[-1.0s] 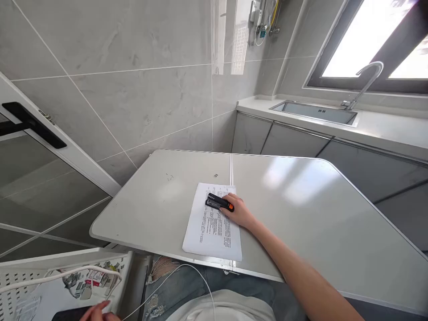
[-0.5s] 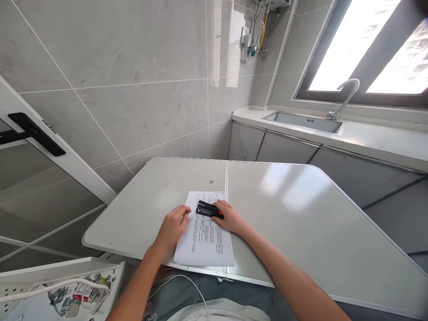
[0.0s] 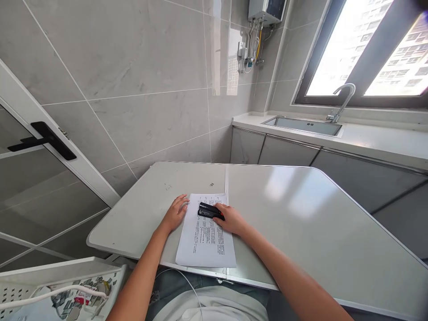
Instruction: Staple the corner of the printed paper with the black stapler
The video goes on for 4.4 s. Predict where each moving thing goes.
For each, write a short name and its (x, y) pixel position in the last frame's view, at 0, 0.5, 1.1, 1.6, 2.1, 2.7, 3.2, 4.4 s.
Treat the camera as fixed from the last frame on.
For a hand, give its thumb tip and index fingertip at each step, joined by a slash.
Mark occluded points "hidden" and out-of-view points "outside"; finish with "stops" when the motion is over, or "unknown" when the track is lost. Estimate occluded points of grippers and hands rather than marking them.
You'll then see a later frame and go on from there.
black stapler with orange button: (211, 211) (231, 209) (252, 188) (255, 186) (255, 186) (231, 207) (231, 207) (229, 200)
printed white paper: (207, 230) (223, 229) (227, 233) (230, 226) stops
left hand: (188, 207)/(190, 202) (205, 202)/(210, 201) (214, 213)/(220, 204) (216, 211)/(220, 201) (216, 211)/(220, 201) (218, 215)/(217, 203) (219, 214)/(219, 207) (211, 196)/(213, 187)
right hand: (215, 218)/(214, 212) (234, 216)/(233, 210) (255, 193)/(256, 192) (259, 189)/(259, 186) (258, 190)/(260, 186) (235, 209)/(234, 204) (244, 208)/(234, 201) (236, 206)/(229, 200)

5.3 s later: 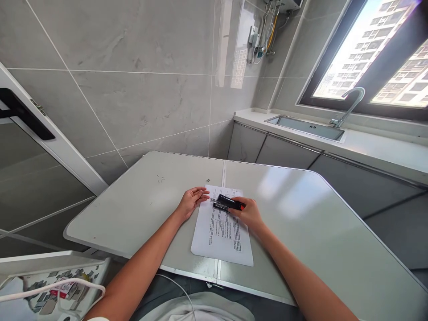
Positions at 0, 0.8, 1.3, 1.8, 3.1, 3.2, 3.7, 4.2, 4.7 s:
left hand: (204, 190)/(206, 189) (216, 221)/(216, 220) (200, 193)/(209, 203) (202, 190)/(203, 195) (210, 200)/(210, 201) (211, 200)/(212, 201) (212, 200)/(214, 197) (214, 203)/(217, 203) (214, 202)/(218, 201)
right hand: (229, 208)/(230, 202) (220, 222)/(212, 224) (240, 201)/(233, 202) (250, 194)/(245, 195) (227, 208)/(225, 195) stops

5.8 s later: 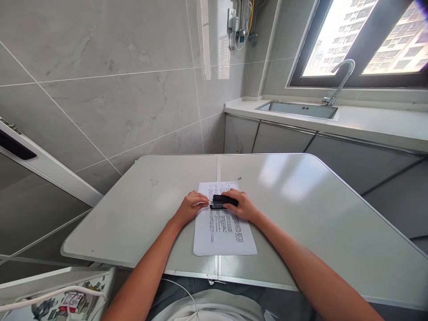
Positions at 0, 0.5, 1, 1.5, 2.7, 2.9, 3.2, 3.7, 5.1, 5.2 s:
black stapler with orange button: (224, 202) (220, 210) (253, 184) (248, 191) (239, 189) (239, 189) (238, 191) (249, 183) (242, 203) (242, 203)
printed white paper: (223, 219) (223, 219) (223, 217) (221, 228) (221, 228) (221, 228) (221, 228) (221, 228) (241, 224) (236, 226)
left hand: (208, 204)/(209, 205) (209, 208)/(208, 201) (211, 205)/(214, 197) (212, 207)/(214, 198) (216, 214)/(217, 205) (215, 214)/(217, 205) (215, 214)/(217, 205) (214, 213)/(216, 204) (193, 192)/(196, 196) (187, 192)/(187, 199)
right hand: (223, 204)/(220, 197) (219, 212)/(215, 205) (251, 184)/(251, 179) (245, 195)/(242, 189) (242, 192)/(231, 185) (241, 192)/(230, 186) (238, 195)/(227, 189) (254, 187)/(248, 176) (237, 187)/(236, 180) (232, 188)/(231, 180)

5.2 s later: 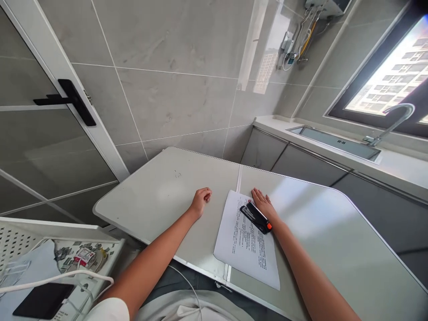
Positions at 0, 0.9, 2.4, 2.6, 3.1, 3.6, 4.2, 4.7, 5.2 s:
black stapler with orange button: (256, 217) (224, 214) (207, 204) stops
printed white paper: (247, 238) (210, 234) (195, 221) stops
left hand: (211, 190)/(208, 197) (185, 184)/(181, 191) stops
right hand: (250, 200)/(250, 192) (225, 198)/(231, 189) (261, 203)/(260, 209) (261, 203)/(261, 209) (225, 201)/(225, 207) (224, 202)/(221, 202) (225, 202)/(221, 195) (218, 208)/(212, 207) (202, 218)/(213, 205)

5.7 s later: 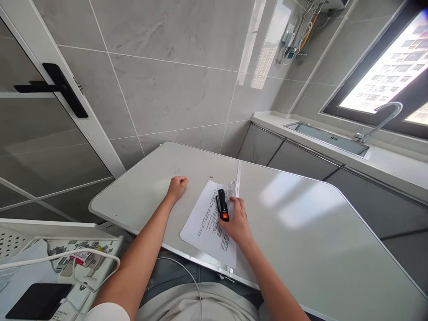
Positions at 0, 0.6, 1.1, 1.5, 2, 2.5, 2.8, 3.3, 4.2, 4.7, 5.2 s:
black stapler with orange button: (222, 205) (235, 209) (235, 207) (234, 205) (231, 203) (232, 205) (232, 204) (231, 206) (231, 205) (237, 206) (237, 206)
printed white paper: (212, 224) (228, 225) (230, 224) stops
left hand: (186, 182)/(180, 185) (186, 181)/(183, 185) (218, 206)/(225, 197) (218, 208)/(223, 195) (219, 203)/(221, 200) (219, 204)/(221, 200) (220, 204)/(220, 199) (218, 202)/(218, 200) (214, 192)/(219, 193) (211, 189)/(212, 187) (224, 227)/(230, 224)
right hand: (224, 220)/(228, 199) (239, 224)/(248, 206) (237, 222)/(243, 201) (242, 210)/(238, 203) (238, 208)/(237, 199) (253, 202)/(249, 212) (250, 205)/(252, 218) (236, 209)/(235, 204) (242, 214)/(233, 208) (239, 210)/(241, 201) (225, 229)/(216, 224)

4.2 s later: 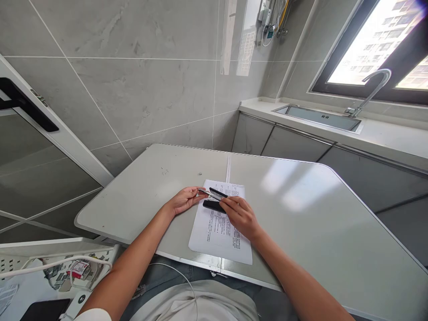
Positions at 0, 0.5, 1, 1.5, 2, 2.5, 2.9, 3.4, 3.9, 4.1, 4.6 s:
black stapler with orange button: (217, 201) (225, 200) stops
left hand: (200, 190)/(206, 190) (196, 187)/(199, 185) (209, 224)/(217, 220) (205, 208)/(213, 206) (195, 185)/(195, 189) (197, 176)/(204, 172) (198, 176)/(200, 178) (201, 186)/(203, 185) (204, 190)/(206, 187) (207, 196)/(208, 196) (208, 196)/(208, 196)
right hand: (228, 208)/(217, 204) (227, 205)/(229, 195) (211, 226)/(200, 223) (231, 210)/(226, 209) (254, 185)/(256, 188) (255, 184)/(250, 182) (254, 185)/(250, 180) (254, 183)/(250, 179) (238, 192)/(232, 192) (239, 191)/(233, 192) (227, 207)/(224, 193)

